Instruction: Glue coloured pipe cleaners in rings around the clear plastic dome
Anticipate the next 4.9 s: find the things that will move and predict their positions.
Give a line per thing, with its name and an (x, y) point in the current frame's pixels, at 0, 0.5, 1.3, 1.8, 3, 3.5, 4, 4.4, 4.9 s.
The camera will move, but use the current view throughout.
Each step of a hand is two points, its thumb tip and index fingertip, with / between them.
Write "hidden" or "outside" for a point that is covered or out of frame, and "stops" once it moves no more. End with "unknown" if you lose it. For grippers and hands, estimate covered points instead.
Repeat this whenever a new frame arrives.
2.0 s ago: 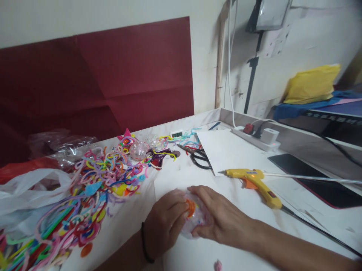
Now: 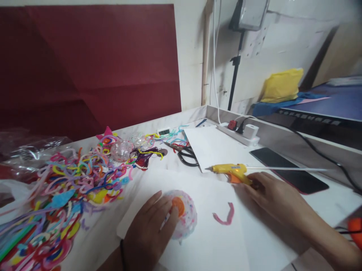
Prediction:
yellow hot glue gun: (235, 172) (237, 174) (239, 171) (239, 190) hidden (243, 208) (240, 183) (234, 175) (233, 179)
short pink pipe cleaner: (226, 222) (226, 222) (226, 222) (226, 222) (226, 222) (226, 222) (226, 222) (226, 222) (218, 216)
left hand: (173, 219)/(179, 212) (175, 215)/(179, 212) (175, 214)/(179, 209) (178, 217)/(180, 210) (168, 211)/(176, 204) (164, 204)/(171, 198) (182, 232)/(185, 204) (186, 234)/(190, 203) (176, 221)/(174, 193)
right hand: (243, 183)/(247, 183) (237, 179)/(248, 188) (248, 183)/(248, 186) (249, 216)/(241, 198) unknown

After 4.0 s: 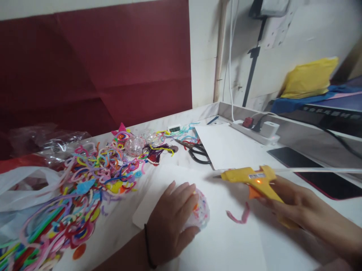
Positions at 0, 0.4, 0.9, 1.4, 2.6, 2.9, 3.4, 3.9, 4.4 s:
clear plastic dome with orange centre: (196, 209) (196, 208) (191, 207) (191, 207) (191, 215) stops
yellow hot glue gun: (257, 181) (249, 173) (248, 177) stops
short pink pipe cleaner: (240, 221) (240, 221) (232, 213) (224, 206) (191, 188) (189, 187) (187, 192) stops
left hand: (195, 224)/(198, 198) (198, 227)/(203, 198) (188, 214)/(186, 187) (193, 227)/(180, 188) (193, 254)/(186, 185) (191, 244)/(183, 186) (181, 204)/(182, 191) (192, 225)/(187, 195) (195, 230)/(188, 193)
right hand: (256, 197)/(247, 182) (249, 182)/(252, 178) (239, 220)/(239, 224) (233, 203)/(235, 213) (193, 184)/(194, 191) (191, 184)/(194, 190) (193, 191)/(193, 197) (196, 193)/(197, 199) (196, 194)/(197, 201)

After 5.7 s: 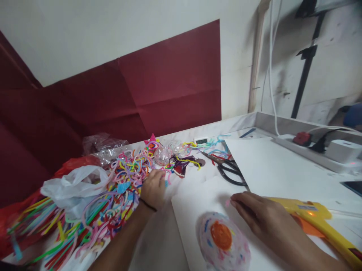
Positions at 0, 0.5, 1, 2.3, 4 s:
short pink pipe cleaner: (228, 203) (228, 203) (227, 203) (173, 173) hidden
long blue pipe cleaner: hidden hidden hidden (142, 159) (162, 164)
left hand: (167, 176)/(166, 171) (144, 163)/(142, 159) (138, 155)/(136, 152) (138, 163)/(138, 163) (145, 163)/(146, 163)
right hand: (234, 202)/(230, 204) (235, 202)/(230, 206) (233, 201)/(227, 205) (171, 176)/(171, 168) (157, 166)/(155, 163)

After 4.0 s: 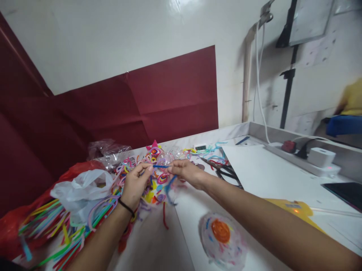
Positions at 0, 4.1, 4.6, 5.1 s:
long blue pipe cleaner: (167, 168) (253, 264) outside outside
left hand: (153, 167)/(152, 167) (251, 249)/outside (225, 248)/(232, 254) unknown
right hand: (163, 169)/(161, 167) (257, 269)/outside unknown

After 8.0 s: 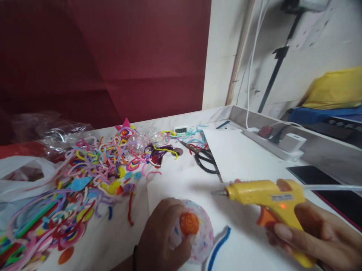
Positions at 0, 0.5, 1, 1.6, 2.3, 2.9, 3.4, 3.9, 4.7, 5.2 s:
clear plastic dome with orange centre: (192, 230) (186, 227) (185, 224) (184, 222) (186, 219) (188, 217) (190, 216) stops

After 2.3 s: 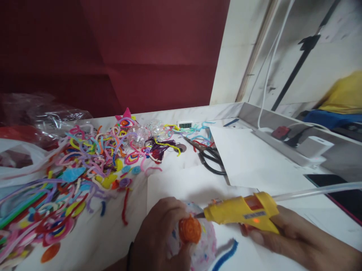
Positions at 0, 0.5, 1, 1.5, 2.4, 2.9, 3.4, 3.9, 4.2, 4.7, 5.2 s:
right hand: (247, 231)/(232, 222) (248, 228)/(237, 224) (250, 228)/(249, 231) (250, 229)/(246, 228) (250, 232)/(244, 228) (250, 230)/(245, 233) (246, 229)/(241, 231) unknown

